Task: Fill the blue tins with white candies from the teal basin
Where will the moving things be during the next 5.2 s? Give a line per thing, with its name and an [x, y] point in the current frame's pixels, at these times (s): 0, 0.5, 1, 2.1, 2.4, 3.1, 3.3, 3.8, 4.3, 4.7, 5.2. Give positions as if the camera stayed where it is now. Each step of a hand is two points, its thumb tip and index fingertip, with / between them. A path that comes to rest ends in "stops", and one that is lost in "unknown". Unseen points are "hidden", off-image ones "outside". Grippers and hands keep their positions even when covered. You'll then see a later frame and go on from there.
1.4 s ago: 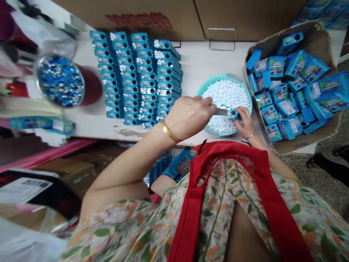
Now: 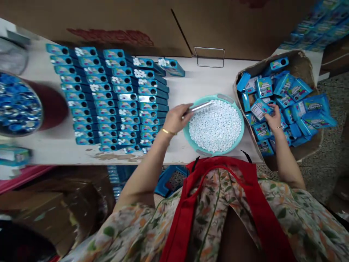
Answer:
narrow metal scoop: [200, 107] [206, 137] [213, 133] [215, 127] [215, 128] [215, 139] [211, 131] [213, 124] [213, 134] [218, 140] [212, 127]
blue candy tin: [262, 110] [260, 138] [244, 136] [240, 156] [243, 141] [223, 135] [226, 134] [234, 136] [227, 135] [223, 136] [231, 136]
left hand: [192, 113]/[192, 107] [204, 143]/[204, 141] [211, 135]/[212, 130] [214, 131]/[214, 126] [209, 134]/[208, 128] [206, 141]/[209, 140] [199, 137]/[202, 134] [214, 127]/[215, 122] [205, 140]/[205, 134] [215, 142]/[214, 141] [210, 131]/[210, 128]
right hand: [261, 113]/[266, 106] [261, 139]/[248, 135] [248, 141]/[244, 134] [249, 155]/[241, 142] [233, 154]/[241, 132] [216, 141]/[223, 124] [219, 140]/[227, 123] [223, 145]/[237, 127] [219, 140]/[227, 124] [215, 142]/[223, 125] [221, 143]/[234, 126]

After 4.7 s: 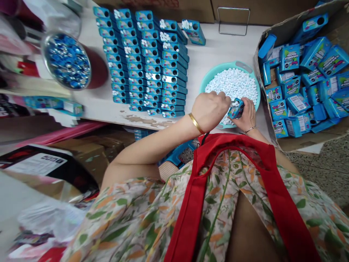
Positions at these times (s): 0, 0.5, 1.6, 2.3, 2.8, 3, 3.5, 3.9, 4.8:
narrow metal scoop: [231, 104] [225, 103] hidden [225, 103] [225, 107] [229, 107] [218, 104] [224, 103] [226, 100]
blue candy tin: [236, 109] [243, 110] [236, 110] [241, 111] [235, 111] [234, 112] [242, 110] [243, 109] [233, 110]
left hand: [228, 105]/[227, 107] [223, 106]/[224, 104] [222, 102]/[226, 106] [227, 104]/[228, 100] [217, 112]/[218, 108] [220, 106]/[223, 107] [214, 108]/[214, 105] [221, 106]/[222, 103] [223, 108]/[219, 102]
right hand: [228, 115]/[238, 98] [233, 117]/[248, 101] [230, 113]/[239, 98] [232, 119]/[247, 102] [227, 116]/[237, 100] [226, 116]/[236, 101] [232, 116]/[246, 100] [232, 115]/[249, 99] [221, 116]/[235, 98]

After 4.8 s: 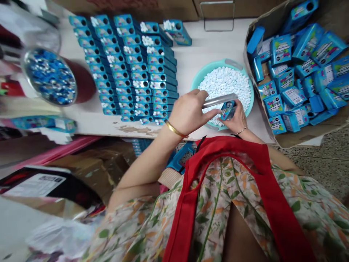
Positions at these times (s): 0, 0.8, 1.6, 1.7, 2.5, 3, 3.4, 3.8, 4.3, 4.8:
narrow metal scoop: [219, 100] [190, 48] [211, 119] [213, 116] [219, 106] [217, 100] [223, 101] [224, 102] [216, 103] [219, 103]
blue candy tin: [228, 111] [181, 48] [177, 39] stops
blue candy tin: [281, 49] [276, 48] [276, 101] [255, 108] [232, 95] [247, 95] [231, 101] [231, 100] [245, 95] [244, 99]
left hand: [217, 109]/[212, 103] [180, 56]/[183, 49] [206, 125]/[208, 122] [209, 122]/[211, 119] [219, 108]/[221, 104] [211, 106]/[211, 98] [213, 106]/[219, 97] [217, 102]/[219, 104] [213, 108]/[215, 106] [211, 108]/[212, 103]
right hand: [217, 117]/[230, 97] [272, 69]/[271, 56] [299, 90]/[274, 99] [262, 99]/[252, 104] [239, 83]/[231, 92] [244, 104]/[251, 91] [236, 107]/[234, 96] [234, 106]/[233, 96] [243, 103]/[250, 91] [242, 105]/[248, 94]

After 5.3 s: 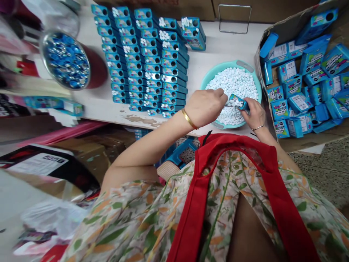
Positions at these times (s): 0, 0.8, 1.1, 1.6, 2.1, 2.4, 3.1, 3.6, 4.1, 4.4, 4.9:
narrow metal scoop: [231, 103] [227, 103] [227, 102] [237, 104] [225, 106] [228, 106] [234, 101] [212, 97] [227, 105] [224, 104] [230, 105]
blue candy tin: [239, 103] [257, 99] [253, 101] [240, 103] [257, 99] [258, 99] [242, 102] [246, 103] [248, 108] [245, 108] [240, 108]
left hand: [222, 104]/[223, 103] [228, 105]/[229, 101] [218, 106]/[220, 102] [226, 101]/[227, 108] [223, 110]/[224, 107] [224, 109]/[225, 105] [223, 99]/[225, 99] [206, 101]/[207, 98] [222, 107]/[223, 104] [216, 106]/[217, 101] [219, 104]/[220, 108]
right hand: [240, 109]/[241, 99] [251, 106]/[261, 96] [249, 107]/[256, 97] [241, 109]/[242, 99] [252, 106]/[260, 96] [253, 106]/[262, 96] [242, 108]/[244, 98] [241, 109]/[247, 99] [245, 116]/[251, 106] [240, 113]/[245, 103] [236, 113]/[238, 103]

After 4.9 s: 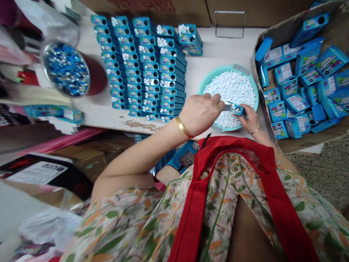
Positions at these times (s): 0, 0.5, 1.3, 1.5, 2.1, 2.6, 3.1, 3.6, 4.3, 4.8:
narrow metal scoop: [227, 108] [234, 97] [191, 52] [208, 100] [227, 110] [228, 108] [226, 107] [230, 108] [221, 105] [227, 107]
blue candy tin: [238, 110] [229, 102] [194, 58] [192, 54] stops
blue candy tin: [264, 76] [264, 76] [277, 80] [275, 98] [257, 118] [254, 116] [242, 107] [238, 108] [246, 105] [241, 106]
left hand: [216, 108]/[218, 112] [226, 105]/[225, 96] [193, 59]/[189, 55] [201, 104]/[204, 101] [228, 112]/[228, 109] [225, 111]/[226, 107] [216, 111]/[219, 107] [221, 105]/[223, 110] [220, 105]/[222, 106] [219, 110]/[221, 107]
right hand: [234, 115]/[235, 105] [244, 102]/[244, 91] [275, 84]/[282, 76] [288, 91]/[277, 88] [262, 123]/[259, 115] [251, 124]/[258, 112] [245, 115]/[245, 106] [243, 115]/[242, 106] [244, 113]/[249, 105] [245, 114]/[245, 105]

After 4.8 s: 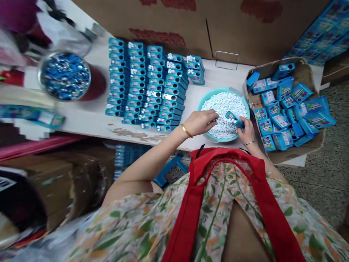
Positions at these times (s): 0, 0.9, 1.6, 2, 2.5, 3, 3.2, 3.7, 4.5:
narrow metal scoop: [224, 120] [225, 116] [225, 118] [224, 116] [224, 120] [220, 119] [224, 119] [218, 110] [222, 118]
blue candy tin: [235, 120] [246, 118] [235, 119] [236, 120] [244, 118] [239, 120] [234, 120] [235, 121] [244, 121]
left hand: [216, 122]/[218, 120] [224, 119]/[225, 117] [216, 119]/[218, 117] [213, 116]/[215, 116] [222, 124]/[224, 121] [213, 123]/[215, 119] [215, 121]/[216, 119] [210, 114]/[212, 113] [214, 120]/[215, 117]
right hand: [239, 128]/[238, 120] [244, 125]/[249, 119] [238, 126]/[238, 118] [238, 126]/[238, 119] [243, 125]/[248, 118] [241, 128]/[242, 119] [237, 127]/[236, 120] [237, 127]/[238, 120] [243, 127]/[248, 121]

